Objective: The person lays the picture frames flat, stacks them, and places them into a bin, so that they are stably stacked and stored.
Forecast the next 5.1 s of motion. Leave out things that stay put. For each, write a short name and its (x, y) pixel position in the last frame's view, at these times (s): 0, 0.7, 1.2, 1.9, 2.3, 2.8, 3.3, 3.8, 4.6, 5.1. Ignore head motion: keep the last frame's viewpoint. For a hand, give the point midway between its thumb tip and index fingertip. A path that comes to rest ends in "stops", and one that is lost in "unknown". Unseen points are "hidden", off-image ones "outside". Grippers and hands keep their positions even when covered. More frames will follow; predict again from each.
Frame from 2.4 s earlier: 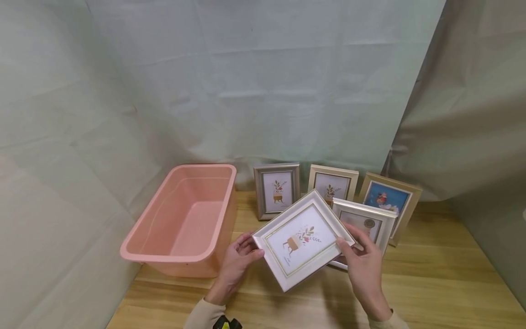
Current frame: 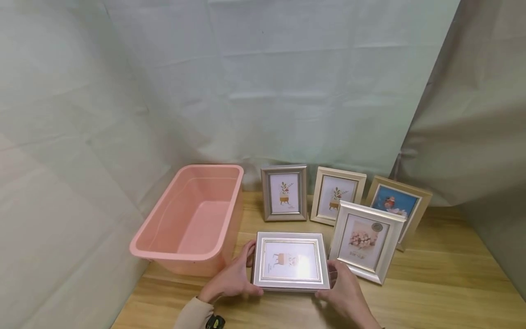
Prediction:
right hand: (312, 282) (311, 285) (311, 284) (312, 282) (321, 278) (364, 245) (386, 224) (383, 217) (382, 222) (386, 223)

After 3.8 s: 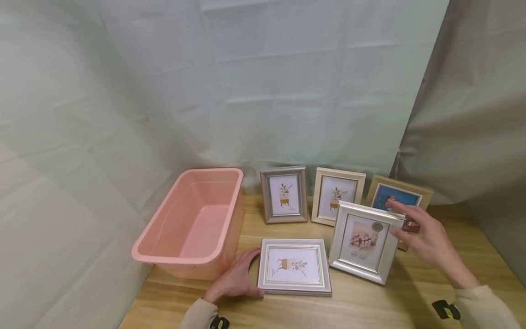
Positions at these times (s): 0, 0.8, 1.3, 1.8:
right hand: (383, 217) (382, 221) (386, 222) (398, 222)

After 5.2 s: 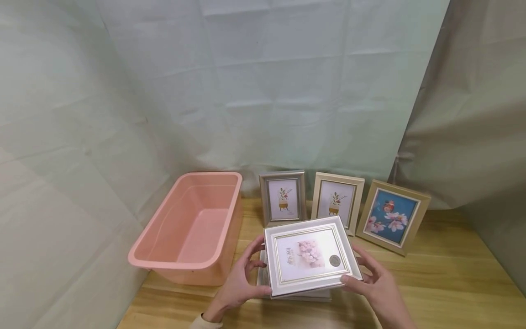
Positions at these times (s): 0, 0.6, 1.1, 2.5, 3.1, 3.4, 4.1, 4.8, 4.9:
white picture frame with pink bouquet print: (310, 256) (302, 258) (297, 261) (292, 266) stops
left hand: (260, 262) (257, 266) (256, 264) (257, 267) (257, 268) (256, 270) (253, 276) (252, 258) (252, 257)
right hand: (338, 262) (324, 272) (318, 277) (311, 283) (318, 266) (316, 247) (298, 199) (287, 181) (285, 181)

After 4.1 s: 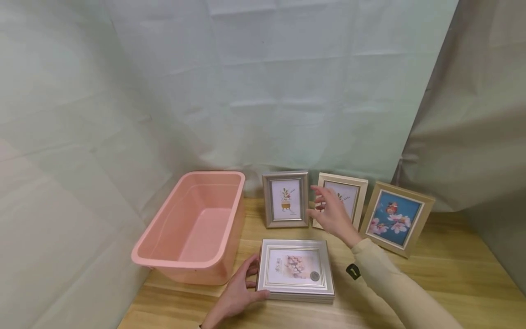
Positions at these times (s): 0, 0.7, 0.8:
left hand: (256, 276) (255, 258) (254, 257)
right hand: (301, 199) (290, 182) (288, 181)

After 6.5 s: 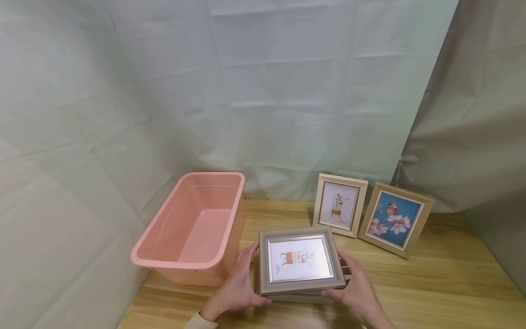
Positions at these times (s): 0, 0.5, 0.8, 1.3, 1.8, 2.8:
right hand: (320, 273) (316, 279) (315, 279) (315, 281) (315, 279) (353, 191)

